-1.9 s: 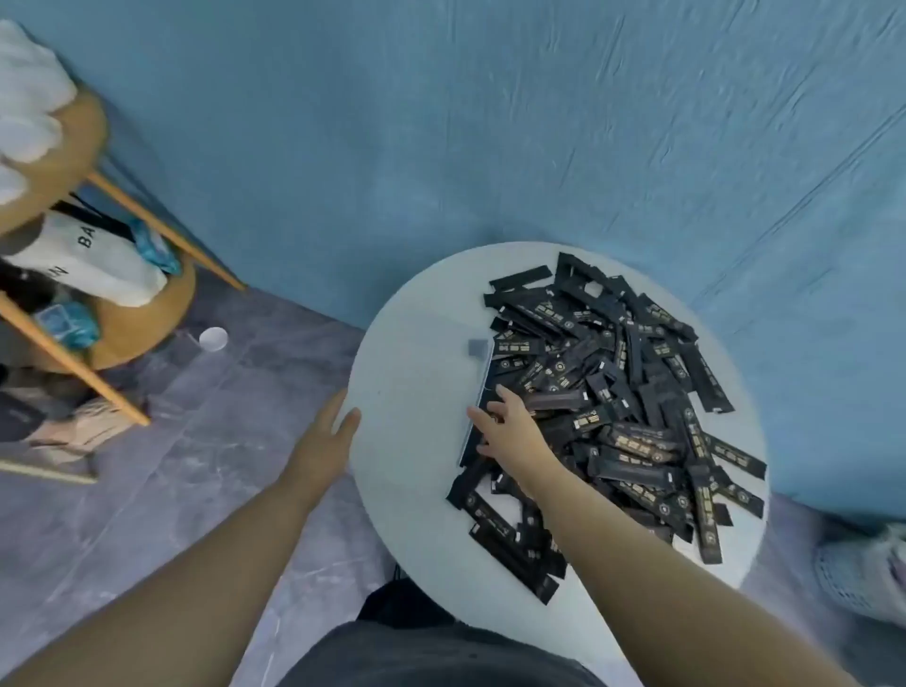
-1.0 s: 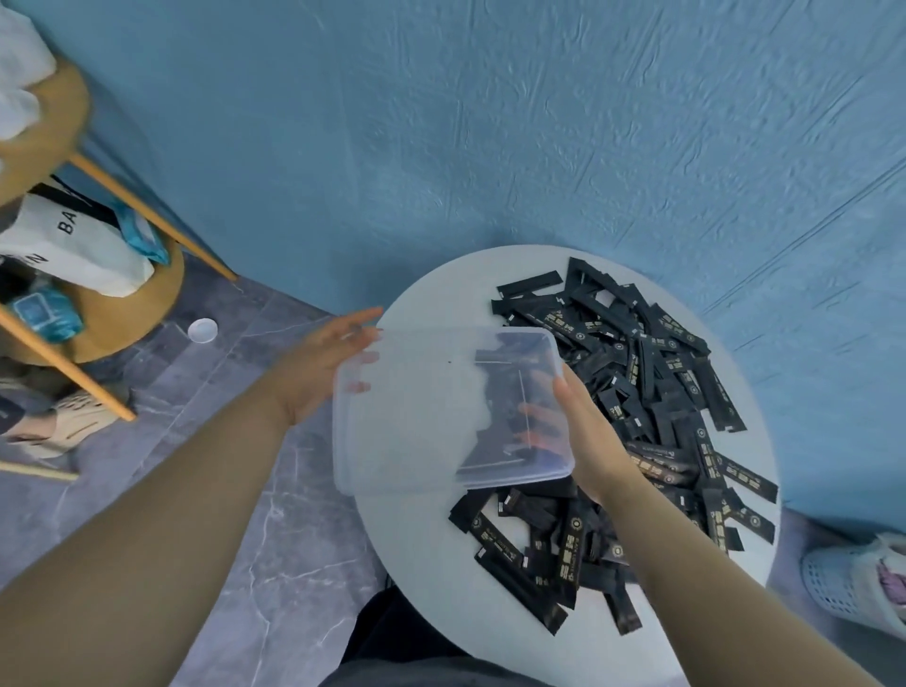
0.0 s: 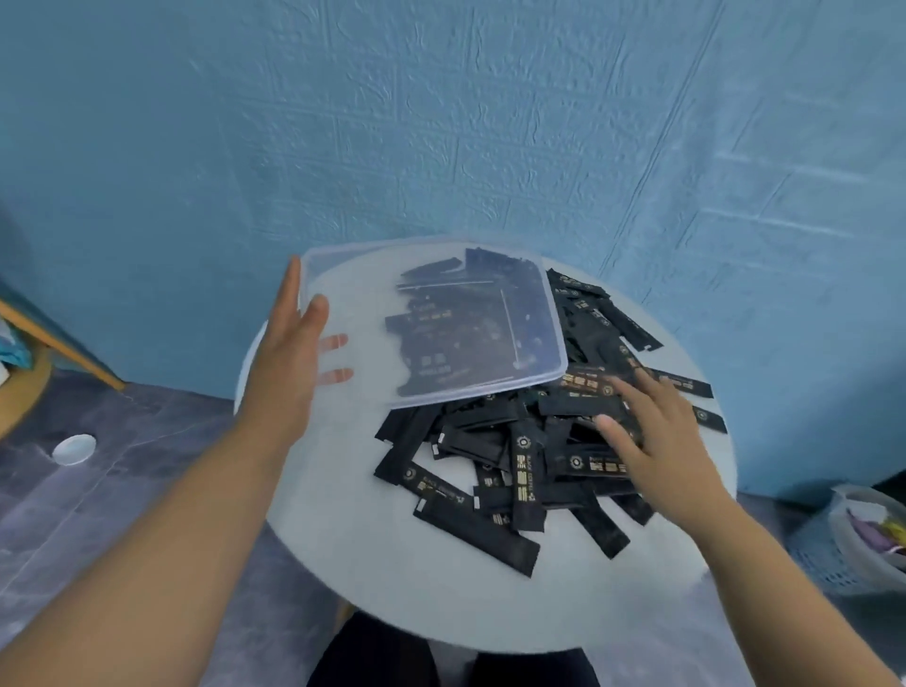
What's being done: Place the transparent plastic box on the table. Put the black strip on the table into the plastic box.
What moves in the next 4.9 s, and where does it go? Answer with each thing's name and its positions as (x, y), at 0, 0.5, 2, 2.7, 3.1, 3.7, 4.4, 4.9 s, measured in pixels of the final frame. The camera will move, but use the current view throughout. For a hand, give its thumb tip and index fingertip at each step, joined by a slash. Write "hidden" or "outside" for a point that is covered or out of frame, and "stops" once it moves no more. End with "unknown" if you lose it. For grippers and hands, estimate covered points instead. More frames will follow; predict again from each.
transparent plastic box: (433, 322) (497, 335) (492, 307) (499, 316) (545, 348) (455, 365) (431, 368) (432, 368)
bunch of black sachets: hidden hidden (589, 399) (638, 317) (495, 360) (382, 371) (364, 379) (365, 382)
left hand: (317, 289)/(290, 250) (394, 302)/(359, 258) (403, 273)/(367, 236) (421, 280)/(395, 235) (451, 321)/(423, 271) (349, 363)/(315, 306) (321, 380)/(291, 333) (323, 380)/(290, 331)
right hand: (601, 416)/(608, 375) (611, 462)/(617, 413) (572, 420)/(578, 381) (607, 319)/(597, 338) (479, 329)/(489, 311) (379, 362)/(387, 349) (361, 382)/(370, 374) (363, 381)/(363, 371)

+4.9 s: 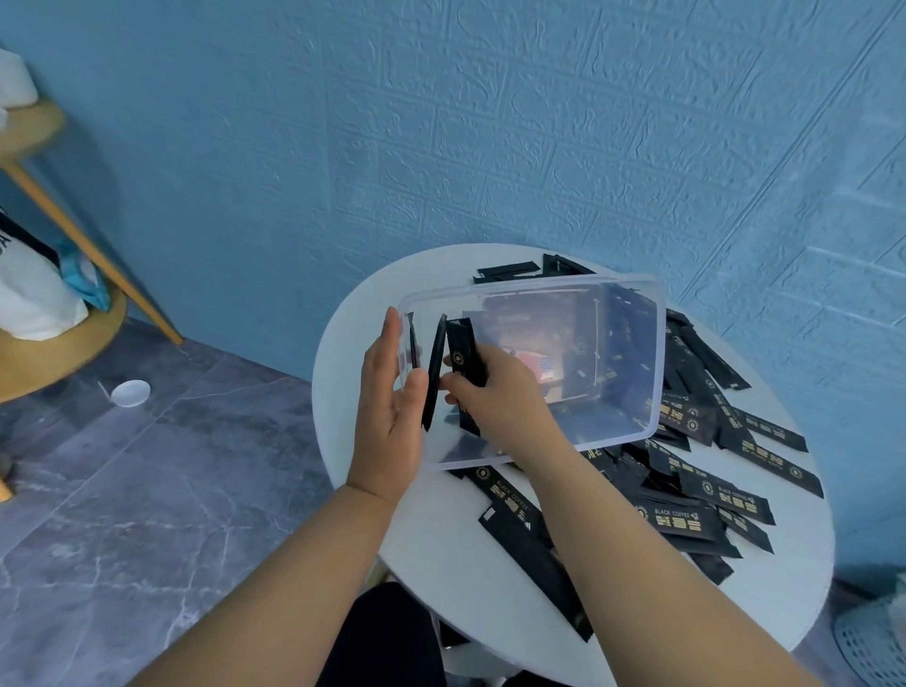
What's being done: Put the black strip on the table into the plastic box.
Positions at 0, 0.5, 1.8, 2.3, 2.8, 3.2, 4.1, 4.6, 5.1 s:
transparent plastic box: (532, 368) (532, 368) (532, 367) (538, 362) (547, 366) (551, 366) (557, 367) (548, 366) (558, 370)
bunch of black sachets: (447, 373) (454, 370) (428, 374) (447, 372) (462, 376) (465, 376) (474, 378) stops
bunch of black sachets: hidden hidden hidden (697, 504) (695, 486) (700, 484) (787, 473) (799, 486) (622, 347)
left hand: (419, 363)/(394, 309) (418, 363)/(392, 308) (416, 362)/(386, 308) (431, 351)/(403, 302) (443, 360)/(411, 311) (448, 363)/(416, 314) (456, 361)/(427, 310) (449, 361)/(414, 312) (458, 364)/(427, 309)
right hand: (446, 372)/(446, 362) (456, 357)/(458, 351) (438, 375)/(449, 349) (640, 560)/(658, 480) (668, 511)/(688, 453) (662, 478)/(665, 457) (748, 440)/(751, 436) (801, 444)/(785, 440) (614, 307)/(616, 303)

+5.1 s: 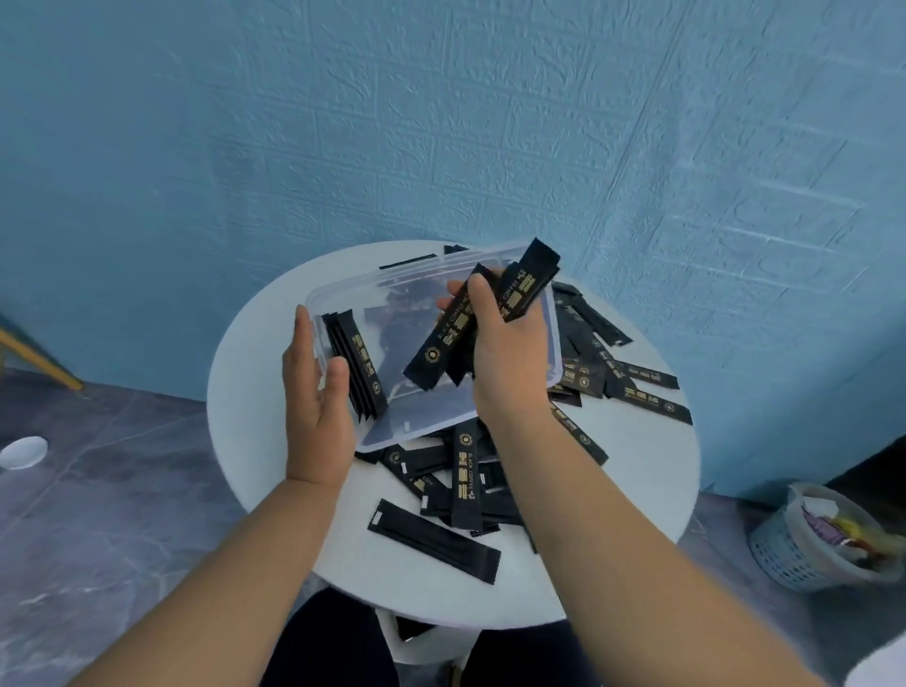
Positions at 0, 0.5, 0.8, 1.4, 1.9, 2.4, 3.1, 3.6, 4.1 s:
bunch of black sachets: (481, 314) (413, 352) (389, 356) (387, 357) (392, 357) (388, 358) (377, 361) stops
right hand: (473, 279)/(473, 276) (397, 361)/(406, 338) (376, 352)/(382, 336) (377, 345)/(382, 340) (385, 345)/(390, 346) (384, 358)/(387, 339) (387, 350)/(389, 328) (364, 343)/(390, 324) (397, 341)/(402, 326)

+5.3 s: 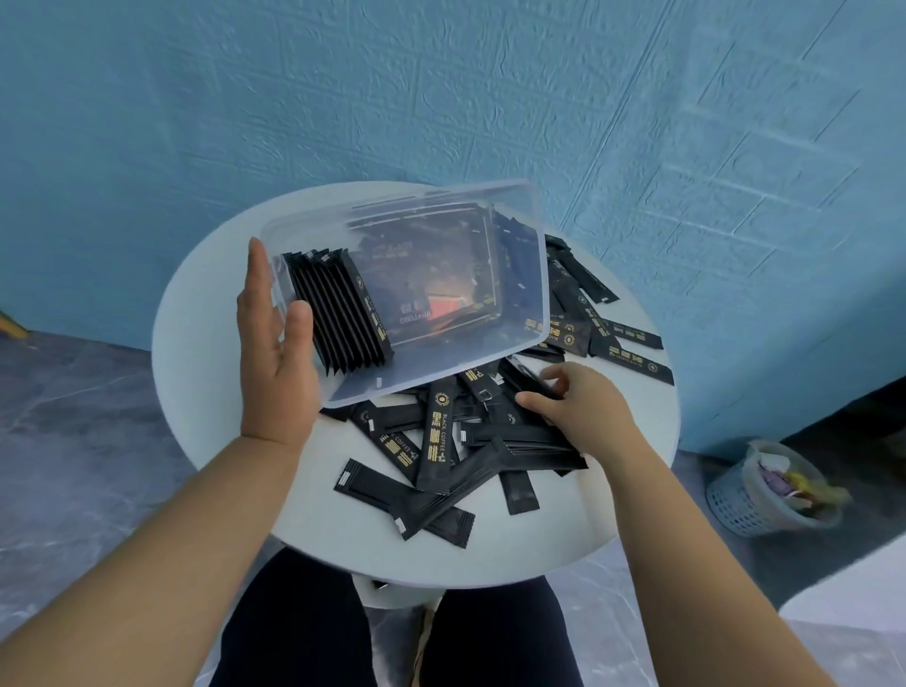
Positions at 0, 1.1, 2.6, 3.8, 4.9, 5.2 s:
bunch of black sachets: (535, 392) (600, 411) (406, 290) (409, 289) (401, 298) (382, 309)
right hand: (514, 390)/(539, 368) (574, 416)/(573, 404) (390, 293)/(398, 281) (397, 301)/(405, 280) (400, 293)/(409, 277) (392, 287)/(395, 286)

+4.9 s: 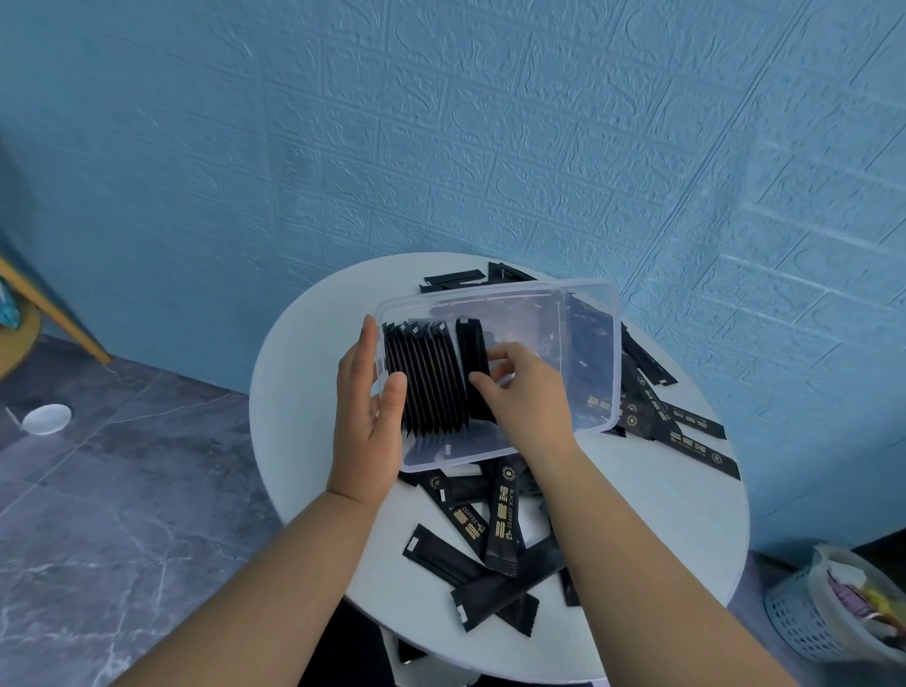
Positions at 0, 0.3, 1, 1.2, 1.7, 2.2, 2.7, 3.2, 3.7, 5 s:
bunch of black sachets: (473, 370) (456, 378) (460, 378) (462, 378) (469, 380) (471, 379) (470, 378) (470, 379) (467, 375) hidden
bunch of black sachets: hidden hidden hidden hidden hidden (613, 517) (628, 538) (612, 412) (500, 368) (490, 366)
right hand: (475, 366)/(483, 351) (470, 360)/(470, 358) (512, 585)/(497, 539) (551, 544)/(526, 513) (533, 490)/(513, 469) (573, 533)/(619, 464) (598, 522)/(609, 507) (586, 402)/(588, 395) (487, 377)/(502, 348) (487, 355)/(502, 336)

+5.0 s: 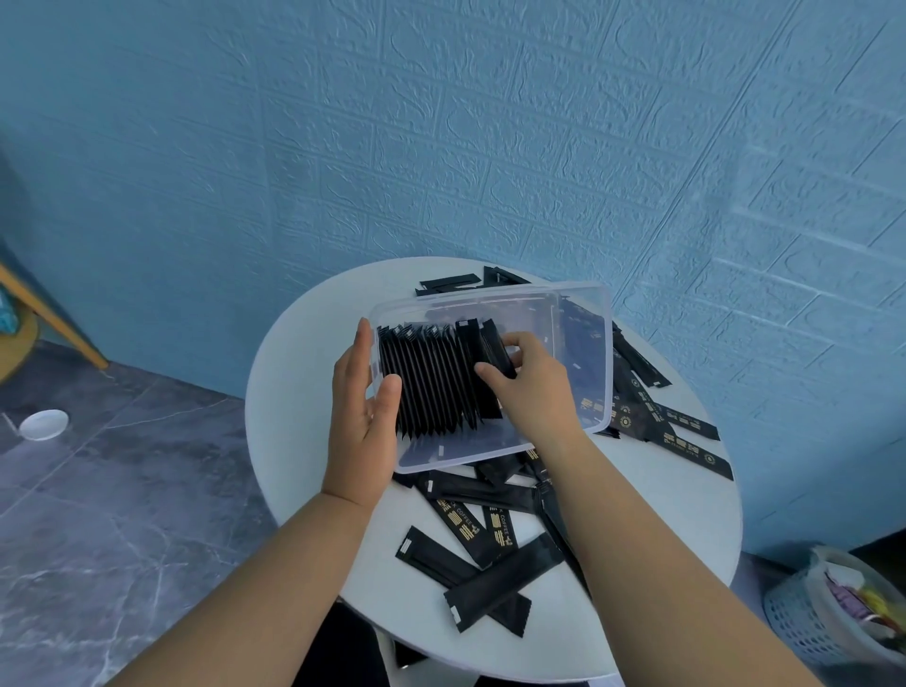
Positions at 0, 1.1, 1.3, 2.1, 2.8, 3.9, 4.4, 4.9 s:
bunch of black sachets: (478, 578) (478, 578) (478, 578) (486, 537) (473, 517) (518, 371) (506, 365) (502, 370)
right hand: (481, 357)/(496, 338) (477, 365)/(474, 359) (489, 373)/(488, 359) (476, 579)/(492, 497) (472, 523)/(471, 492) (499, 365)/(506, 348) (506, 377)/(512, 342) (501, 367)/(510, 341)

